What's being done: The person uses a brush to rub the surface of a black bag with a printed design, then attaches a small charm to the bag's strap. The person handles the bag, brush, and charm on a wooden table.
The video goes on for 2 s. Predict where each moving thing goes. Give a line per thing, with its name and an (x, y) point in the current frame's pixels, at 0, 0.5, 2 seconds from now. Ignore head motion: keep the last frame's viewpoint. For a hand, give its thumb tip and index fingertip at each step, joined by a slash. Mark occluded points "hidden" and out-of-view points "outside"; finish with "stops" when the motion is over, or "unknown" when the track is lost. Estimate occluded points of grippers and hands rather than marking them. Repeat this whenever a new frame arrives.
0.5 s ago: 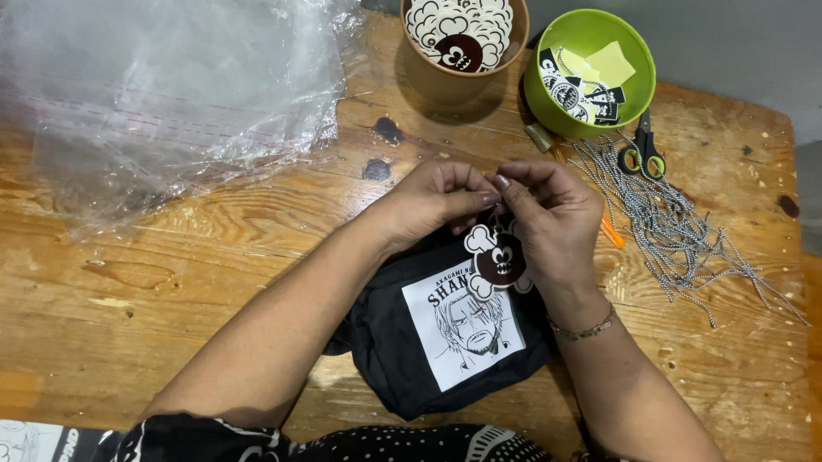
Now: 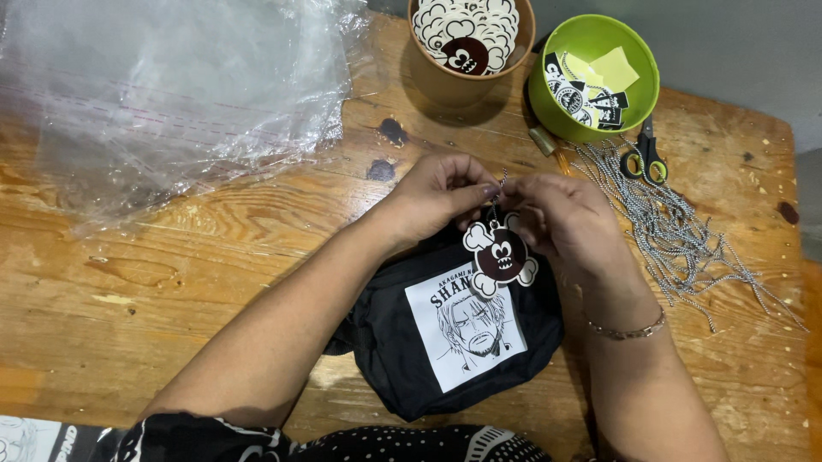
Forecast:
right hand: (519, 184)/(500, 187) (516, 180)/(516, 179) (499, 192)/(500, 190)

